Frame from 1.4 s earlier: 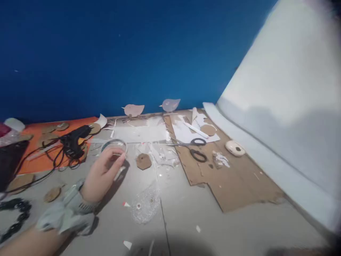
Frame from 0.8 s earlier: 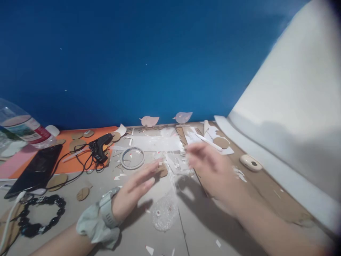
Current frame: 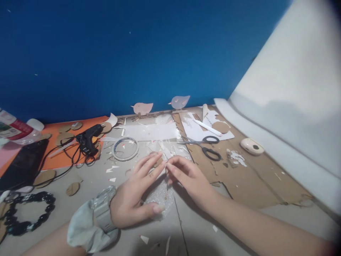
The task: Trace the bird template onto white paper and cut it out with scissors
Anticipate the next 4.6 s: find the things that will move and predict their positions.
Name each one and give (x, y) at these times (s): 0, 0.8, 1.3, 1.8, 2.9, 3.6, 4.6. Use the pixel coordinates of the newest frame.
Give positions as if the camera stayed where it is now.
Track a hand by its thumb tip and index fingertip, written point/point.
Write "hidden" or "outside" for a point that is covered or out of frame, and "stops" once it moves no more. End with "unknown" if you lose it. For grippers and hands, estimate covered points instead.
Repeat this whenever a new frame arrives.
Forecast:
short white strip of tape: (164, 161) (165, 161) (166, 157) (165, 155) (166, 175) (165, 173) hidden
left hand: (163, 208)/(166, 163) (160, 189)/(165, 162) (169, 216)/(162, 194) (164, 195)/(160, 195) (159, 191)/(156, 195) (159, 190)/(156, 195) (151, 176)/(150, 184)
right hand: (168, 164)/(167, 168) (168, 165)/(169, 169) (171, 162)/(172, 164) (170, 162)/(171, 163) (166, 196)/(174, 205) (164, 199)/(171, 198) (162, 190)/(164, 194)

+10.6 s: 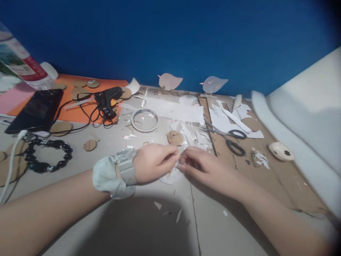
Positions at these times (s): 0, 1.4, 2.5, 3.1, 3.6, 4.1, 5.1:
short white strip of tape: hidden hidden hidden (185, 146) (183, 156) (184, 156) hidden
left hand: (177, 158)/(172, 166) (177, 159)/(172, 166) (179, 158)/(173, 167) (181, 157)/(174, 166) (182, 158)/(177, 166) (181, 153)/(175, 169) (184, 182)/(178, 159)
right hand: (181, 166)/(187, 169) (182, 171)/(182, 169) (183, 170)/(183, 170) (193, 147)/(190, 146) (189, 159)/(188, 167) (197, 162)/(187, 161) (189, 159)/(192, 166)

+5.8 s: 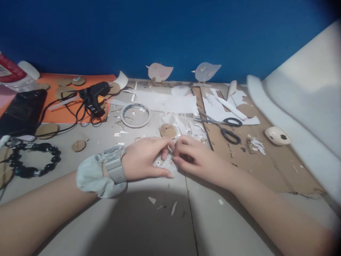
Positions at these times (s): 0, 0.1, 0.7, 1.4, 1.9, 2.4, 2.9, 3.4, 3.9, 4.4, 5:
translucent white bird cutout: (167, 164) (167, 164) (167, 164) (171, 155) (170, 153) (169, 152) (169, 150) (173, 148) (174, 155) (174, 156) (179, 145)
left hand: (175, 177)/(172, 154) (175, 176)/(172, 152) (176, 177)/(172, 151) (177, 174)/(166, 154) (175, 159)/(172, 154) (173, 156)/(172, 158) (172, 154)/(167, 157) (171, 147)/(168, 153) (174, 152)/(163, 158) (174, 153)/(162, 159) (175, 154)/(170, 152)
right hand: (176, 158)/(180, 164) (176, 158)/(179, 165) (177, 152)/(180, 149) (191, 139)/(190, 130) (176, 153)/(182, 157) (181, 149)/(178, 157) (183, 150)/(181, 157) (183, 150)/(183, 154) (176, 159)/(193, 164) (178, 157)/(193, 164) (190, 140)/(187, 151)

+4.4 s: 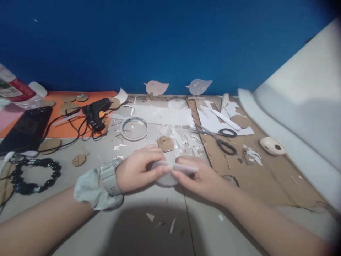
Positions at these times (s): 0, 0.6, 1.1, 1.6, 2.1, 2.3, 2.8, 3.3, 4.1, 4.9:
translucent white bird cutout: (170, 171) (175, 160) (175, 162) (176, 158) (173, 156) (174, 156) (175, 171) (162, 183) (207, 132) (322, 120)
left hand: (170, 167)/(160, 173) (172, 168)/(167, 166) (172, 167)/(164, 164) (170, 166)/(165, 164) (170, 162)/(163, 164) (169, 163)/(163, 159) (162, 155)/(161, 165) (166, 160)/(158, 169) (149, 126)/(157, 130) (216, 182)/(213, 177)
right hand: (174, 171)/(190, 178) (185, 155)/(183, 164) (185, 156)/(185, 167) (191, 151)/(183, 161) (183, 155)/(185, 159) (183, 157)/(186, 157) (186, 166)/(181, 167) (176, 177)/(185, 182) (206, 133)/(208, 142) (263, 141)/(275, 153)

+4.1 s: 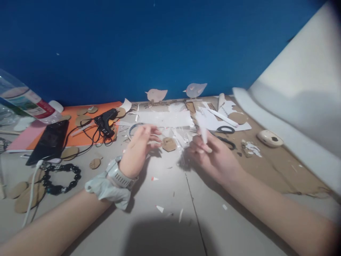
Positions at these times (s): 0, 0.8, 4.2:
translucent white bird cutout: (202, 131) (281, 114) (177, 189)
left hand: (152, 129)/(160, 132) (213, 172)/(211, 169) (241, 228)/(233, 214)
right hand: (201, 132)/(203, 139) (245, 134)/(253, 142) (230, 169)/(230, 166)

